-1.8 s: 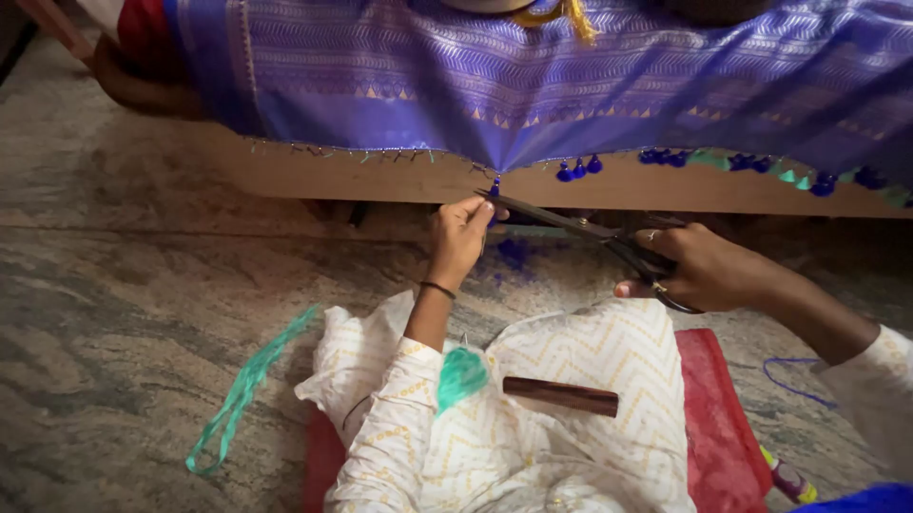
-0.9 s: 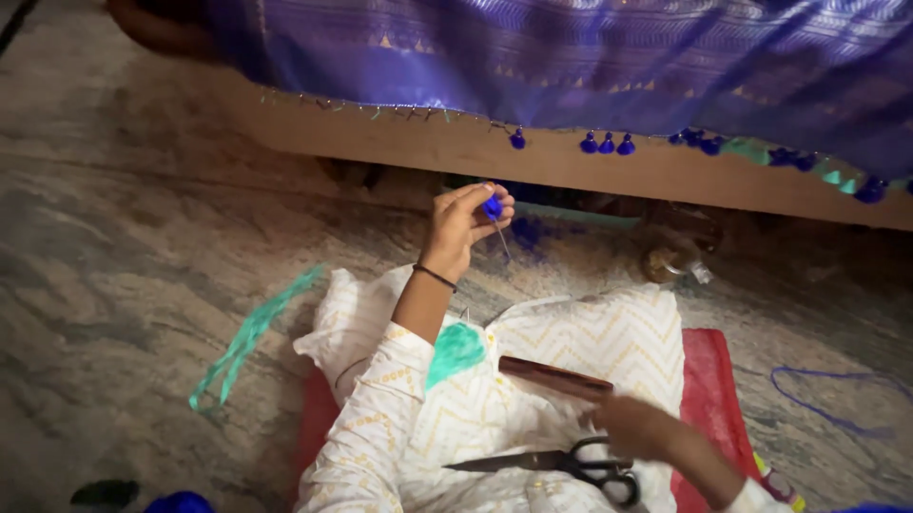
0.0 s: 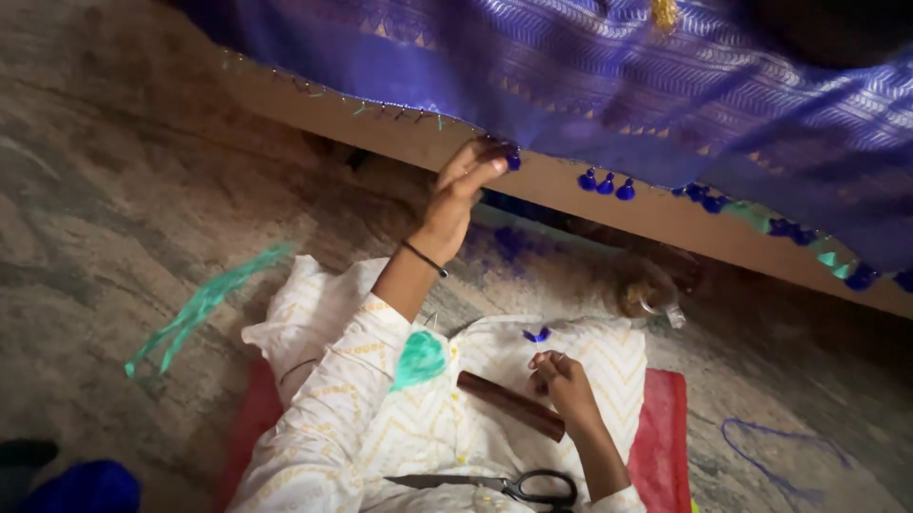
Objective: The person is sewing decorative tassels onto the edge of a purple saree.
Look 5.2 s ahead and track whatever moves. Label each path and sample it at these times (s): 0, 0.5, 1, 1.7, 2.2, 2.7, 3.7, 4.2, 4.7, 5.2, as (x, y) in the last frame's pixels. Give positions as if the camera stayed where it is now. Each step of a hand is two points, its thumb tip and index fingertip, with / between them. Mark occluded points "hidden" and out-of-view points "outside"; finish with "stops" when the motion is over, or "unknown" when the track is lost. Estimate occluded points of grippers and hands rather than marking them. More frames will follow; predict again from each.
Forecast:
black-handled scissors: (499, 484) (499, 484) (499, 484) (499, 484) (499, 484) (499, 484) (499, 484) (499, 484) (559, 420) (653, 318)
needle with blue thread tuft: (536, 336) (531, 335) (528, 345) (454, 413) stops
small blue tassel: (512, 161) (514, 164) (510, 160) (521, 191) (534, 176) (564, 173) hidden hidden (612, 148) (587, 133)
left hand: (501, 162)/(509, 148) (509, 169)/(515, 161) (483, 143)/(507, 141) (524, 174)/(537, 186) (531, 188)/(536, 197) (574, 178)/(558, 168) (574, 211)/(555, 187) (592, 210)/(595, 200) (603, 153)/(617, 158) (582, 135)/(593, 143)
right hand: (541, 357)/(533, 368) (537, 358)/(529, 372) (534, 364)/(525, 377) (454, 410)/(454, 413) (538, 176)/(520, 176) (559, 180)/(539, 184) (579, 201)/(569, 214) (533, 430)/(547, 436) unknown

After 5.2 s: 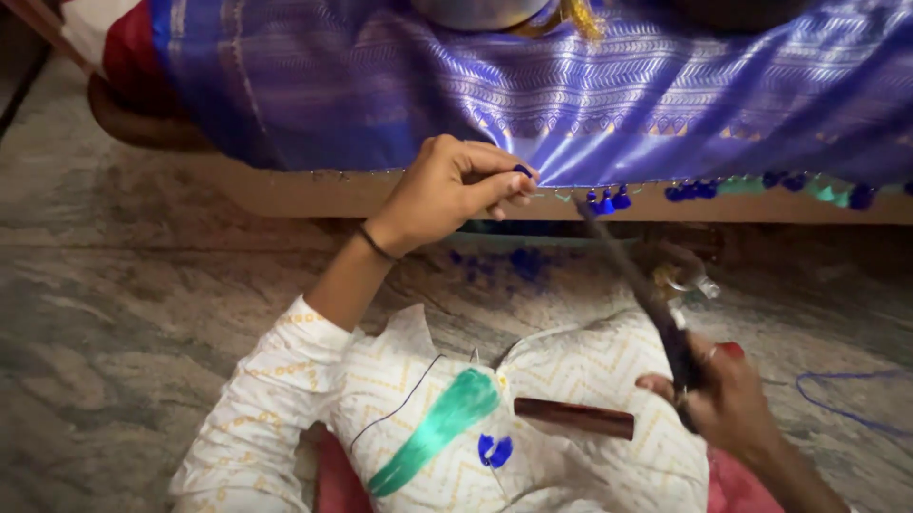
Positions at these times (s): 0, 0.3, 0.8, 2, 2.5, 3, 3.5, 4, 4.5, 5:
black-handled scissors: (653, 306) (614, 271) (598, 251) (599, 247) (600, 242) (606, 243) (604, 249) (594, 241) (609, 245) (597, 244)
small blue tassel: (522, 171) (514, 171) (500, 160) (494, 160) (493, 157) (497, 158) (496, 162) (487, 158) (489, 157) (487, 165)
left hand: (517, 175)/(531, 177) (511, 176)/(527, 176) (505, 172)/(523, 175) (496, 172)/(512, 169) (496, 169)/(510, 166) (495, 167)/(503, 163) (494, 173)/(505, 173) (491, 168)/(502, 167) (488, 166)/(500, 168) (493, 178)/(505, 176)
right hand: (638, 383)/(680, 374) (606, 353)/(655, 330) (605, 331)/(653, 319) (612, 327)/(652, 315) (616, 319)/(661, 312) (621, 315)/(654, 304) (616, 330)/(650, 305) (620, 312)/(646, 285) (625, 325)/(649, 289) (624, 314)/(665, 297)

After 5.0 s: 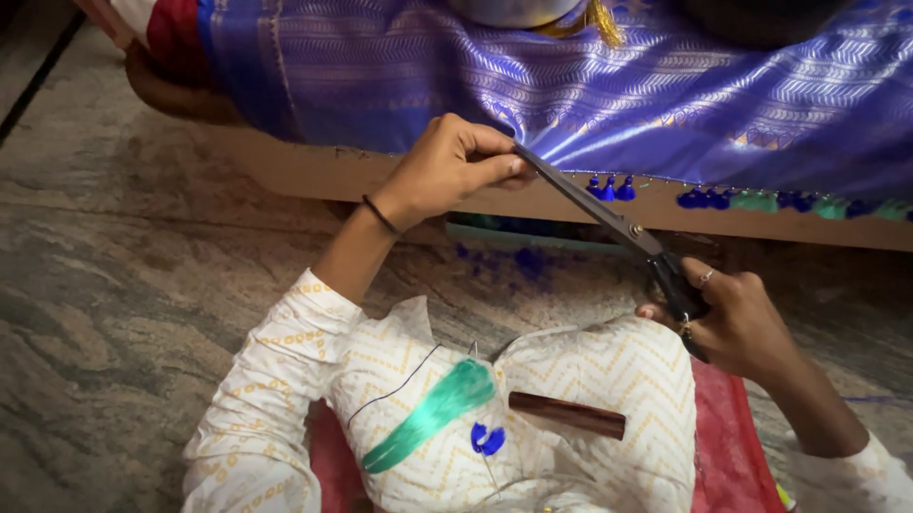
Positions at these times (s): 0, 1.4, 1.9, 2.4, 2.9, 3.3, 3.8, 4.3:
black-handled scissors: (635, 234) (655, 253) (556, 468) (536, 508) (536, 508) (536, 508) hidden hidden
small blue tassel: (516, 150) (512, 191) (498, 194) (491, 212) (503, 224) (520, 201) hidden hidden
left hand: (521, 164)/(532, 163) (506, 197)/(519, 187) (484, 174)/(494, 164) (499, 208)/(471, 196) (505, 234)/(478, 215) (475, 217)/(459, 175) (533, 216)/(557, 196) (538, 213)/(560, 201)
right hand: (638, 313)/(681, 300) (650, 336)/(671, 309) (594, 483)/(583, 468) (560, 414)/(556, 403) (512, 207)/(500, 211) (521, 210)/(508, 216) (558, 219)/(545, 219) (561, 222)/(550, 230)

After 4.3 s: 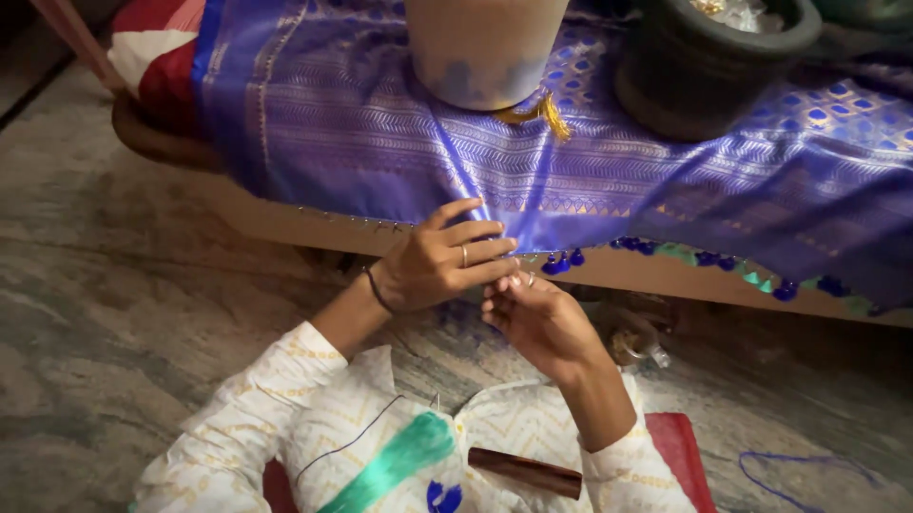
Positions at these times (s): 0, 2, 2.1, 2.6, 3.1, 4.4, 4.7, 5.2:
black-handled scissors: hidden outside outside (591, 287) (572, 276) (577, 268) (586, 270) (579, 266)
small blue tassel: hidden (485, 207) (486, 208) (469, 200) stops
left hand: (492, 270)/(512, 260) (482, 216)/(493, 201) (482, 216)/(493, 201) (469, 208)/(477, 200) (469, 213)/(483, 210) (464, 211)/(474, 210) stops
right hand: (515, 279)/(504, 286) outside outside (592, 367)/(622, 338) (579, 360)/(620, 330) (595, 331)/(622, 316) (597, 342)/(630, 324) (600, 332)/(631, 308)

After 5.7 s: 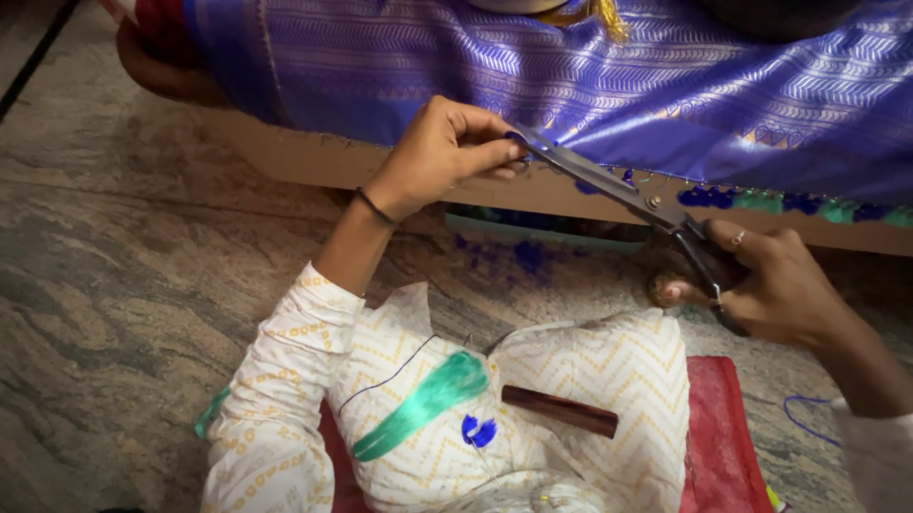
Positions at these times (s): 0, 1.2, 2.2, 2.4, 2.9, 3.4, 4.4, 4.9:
black-handled scissors: (655, 208) (649, 185) (544, 485) (544, 487) (545, 489) (536, 503) stops
small blue tassel: (515, 138) (519, 140) (538, 185) (538, 193) (539, 189) (523, 195) stops
left hand: (517, 146)/(525, 144) (512, 145)/(519, 146) (524, 180)/(526, 184) (521, 182)/(524, 186) (517, 176)/(519, 177) (488, 189)/(502, 181) (440, 324)/(440, 308) (478, 305)/(478, 286)
right hand: (668, 290)/(695, 258) (708, 258)/(717, 231) outside/(578, 494) outside/(582, 497) outside/(577, 500) (517, 415)/(514, 391) (439, 430)/(449, 418) (474, 397)/(488, 385)

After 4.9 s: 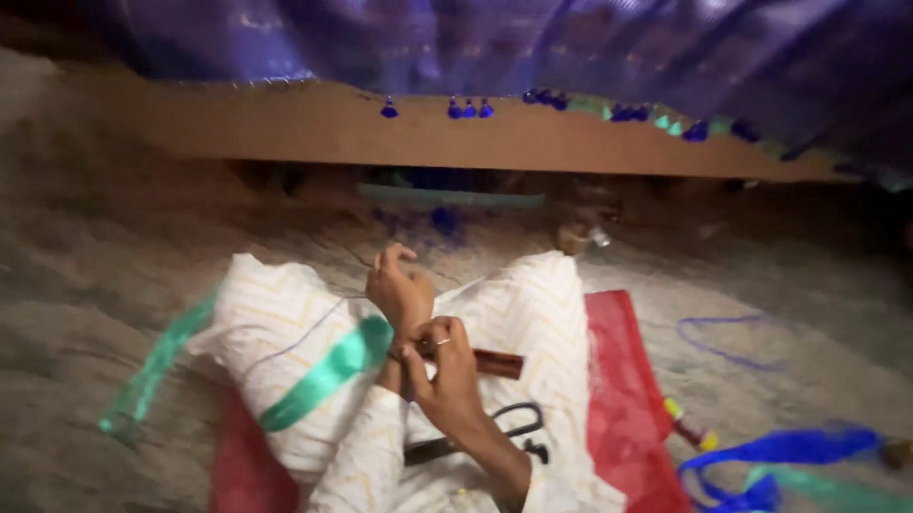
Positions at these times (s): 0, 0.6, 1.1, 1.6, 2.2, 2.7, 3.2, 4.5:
long blue thread skein: (785, 449) (785, 449) (785, 449) (785, 449) (785, 449) (821, 482) (792, 471) (735, 362)
left hand: (417, 278)/(415, 260) (440, 261)/(439, 248) (419, 283)/(419, 265) (427, 305)/(432, 288) (488, 343)/(501, 334) (515, 354)/(524, 345) (498, 337)/(505, 331) (576, 351)/(587, 368)
right hand: (415, 358)/(428, 345) (428, 340)/(433, 335) (412, 349)/(419, 347) (422, 372)/(434, 361) (553, 393)/(563, 381) (706, 510)/outside (704, 494)/(727, 507) (738, 333)/(734, 331)

